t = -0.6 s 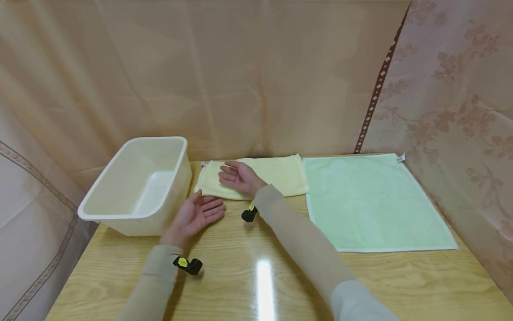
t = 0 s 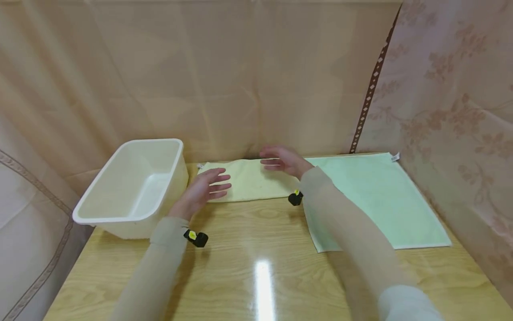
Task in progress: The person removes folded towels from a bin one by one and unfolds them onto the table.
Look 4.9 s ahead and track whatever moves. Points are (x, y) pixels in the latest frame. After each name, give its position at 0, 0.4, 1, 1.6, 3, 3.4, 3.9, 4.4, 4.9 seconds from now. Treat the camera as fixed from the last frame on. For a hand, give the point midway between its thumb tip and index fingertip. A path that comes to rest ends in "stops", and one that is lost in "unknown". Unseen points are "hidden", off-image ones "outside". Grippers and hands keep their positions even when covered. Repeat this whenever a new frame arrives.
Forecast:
left hand: (223, 169) (222, 149) (215, 156) (213, 171) (219, 173) (219, 173) (219, 166) (219, 161) (221, 161)
right hand: (265, 150) (292, 146) (295, 152) (292, 163) stops

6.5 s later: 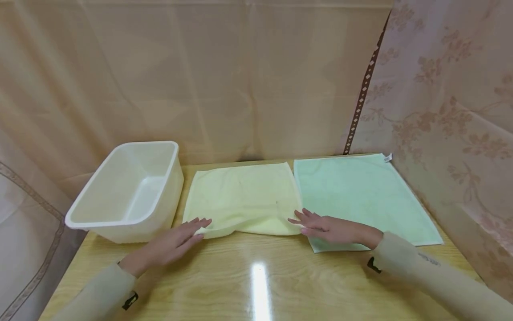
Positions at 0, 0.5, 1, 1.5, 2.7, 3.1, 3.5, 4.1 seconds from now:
pale yellow towel: (244, 199) (244, 206) (243, 212) stops
left hand: (208, 229) (199, 246) (200, 241) (207, 242) (224, 209) (223, 188) (223, 182) unknown
right hand: (297, 226) (302, 243) (300, 240) (293, 240) (283, 207) (281, 185) (285, 176) unknown

